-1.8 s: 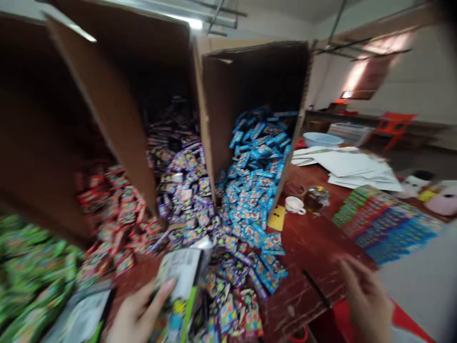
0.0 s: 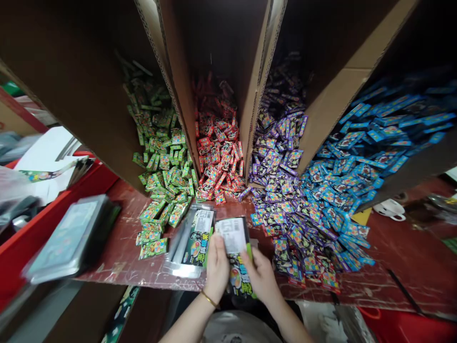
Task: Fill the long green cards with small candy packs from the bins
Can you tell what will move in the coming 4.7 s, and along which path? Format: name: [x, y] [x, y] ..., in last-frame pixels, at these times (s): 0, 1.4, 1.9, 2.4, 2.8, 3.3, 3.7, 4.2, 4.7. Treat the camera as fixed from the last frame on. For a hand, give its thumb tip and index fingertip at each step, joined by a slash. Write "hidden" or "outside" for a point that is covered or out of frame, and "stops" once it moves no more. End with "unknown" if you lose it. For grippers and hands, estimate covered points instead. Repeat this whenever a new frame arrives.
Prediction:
long green printed card sleeve: [236, 259] hidden hidden hidden [216, 247] [222, 258] [217, 251] [179, 253] [173, 250]
small green candy pack: hidden hidden hidden [264, 229] [259, 239] hidden hidden hidden hidden
right hand: [244, 255]/[236, 254] [196, 201]/[196, 199] unknown

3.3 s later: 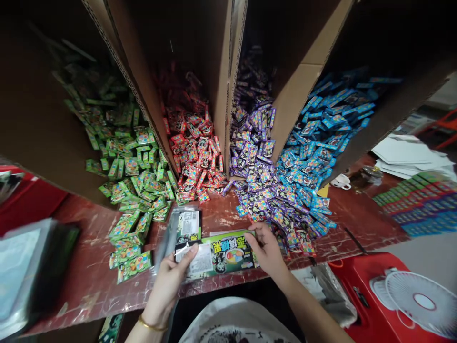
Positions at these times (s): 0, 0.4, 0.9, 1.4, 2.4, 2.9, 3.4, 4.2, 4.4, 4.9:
long green printed card sleeve: [216, 256] [211, 251] [169, 263] [162, 262] [214, 254] [226, 259] [229, 261] [222, 252] [225, 259] [226, 250]
small red candy pack: hidden hidden hidden [186, 191] [251, 208] [235, 204] [228, 219] hidden hidden hidden
small purple candy pack: hidden hidden hidden hidden hidden hidden hidden [234, 194] [223, 213] hidden
left hand: [199, 248]/[198, 252] [183, 263]/[177, 266] [171, 241]/[179, 243] [165, 239]/[172, 238] [218, 235]/[223, 234] [226, 237]/[234, 240] [225, 237]/[233, 243] [218, 227]/[221, 225] [218, 231]/[224, 229] [222, 230]/[225, 232]
right hand: [250, 236]/[252, 233] [234, 235]/[238, 243] [180, 194]/[184, 185] [176, 195]/[188, 184] [254, 204]/[247, 192] [233, 206]/[228, 194] [230, 224]/[230, 224] [241, 188]/[238, 181] [230, 209]/[227, 205] [260, 188]/[259, 185]

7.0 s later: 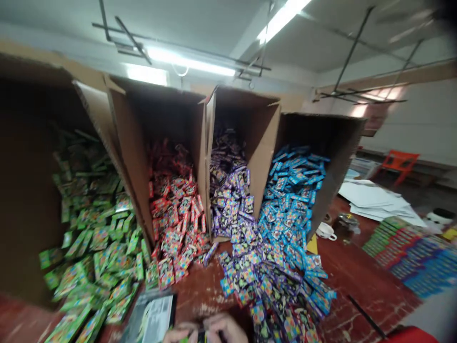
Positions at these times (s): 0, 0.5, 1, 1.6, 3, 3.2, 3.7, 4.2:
long green printed card sleeve: [200, 337] outside outside outside outside outside outside outside

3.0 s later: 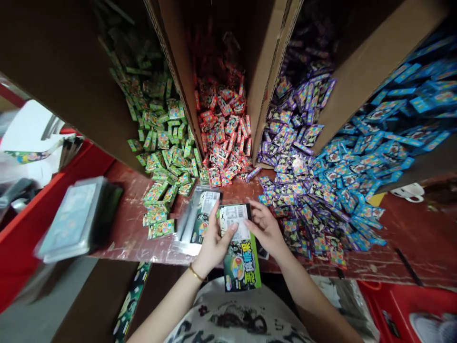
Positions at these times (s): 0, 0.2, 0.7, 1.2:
long green printed card sleeve: [239, 247] [233, 244] [238, 230] [198, 226]
left hand: [235, 226]/[221, 203] [230, 220]/[217, 200] [230, 239]/[213, 197] [205, 206]/[188, 192]
right hand: [246, 222]/[249, 204] [252, 221]/[255, 204] [250, 234]/[244, 225] [253, 217]/[250, 220]

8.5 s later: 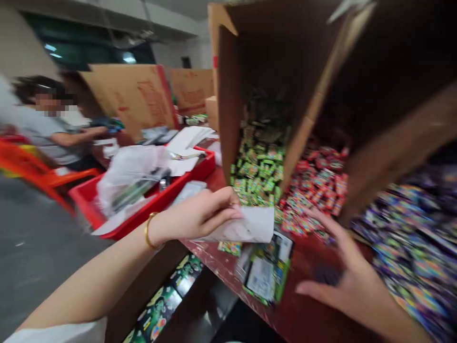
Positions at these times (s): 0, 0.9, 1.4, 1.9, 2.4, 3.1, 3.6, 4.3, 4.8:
white sheet of oval stickers: [243, 225] [393, 321] [390, 305] [386, 300] [385, 304] [381, 304] [385, 317] [365, 338] [328, 333]
left hand: [236, 211]/[234, 212] [399, 332]/[380, 309] [403, 284]/[391, 279] [386, 264]/[369, 267] [379, 266]/[359, 269] [383, 275]/[369, 277] [360, 263]/[344, 272] [360, 306]/[341, 306] [316, 305]/[313, 305]
right hand: [303, 291]/[305, 224] [436, 319]/[430, 302] [436, 302]/[422, 295] [446, 296]/[437, 314] outside/[455, 330] [443, 316]/[448, 337] [456, 320]/[450, 342] [415, 338]/outside [358, 305]/[364, 299]

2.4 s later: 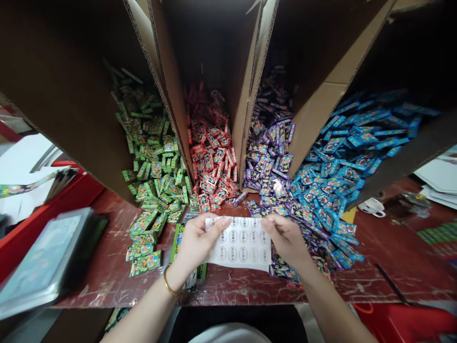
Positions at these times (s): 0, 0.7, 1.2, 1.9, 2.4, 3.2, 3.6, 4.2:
dark round slotted weight: [239, 233] [239, 233] [239, 233] [239, 233] [240, 233] [242, 273] stops
white sheet of oval stickers: [240, 243] [239, 244] [243, 251] [245, 269] [237, 280] [235, 273] stops
left hand: [228, 221]/[224, 228] [227, 227]/[228, 231] [219, 225]/[214, 238] [235, 252]/[229, 260] [226, 266]/[225, 268] [229, 261]/[228, 252] [228, 267]/[225, 251] [231, 267]/[224, 254]
right hand: [263, 222]/[267, 235] [262, 230]/[267, 240] [267, 228]/[270, 241] [263, 249]/[271, 260] [249, 245]/[252, 238] [249, 272]/[249, 262] [256, 258]/[253, 253] [253, 252]/[243, 237]

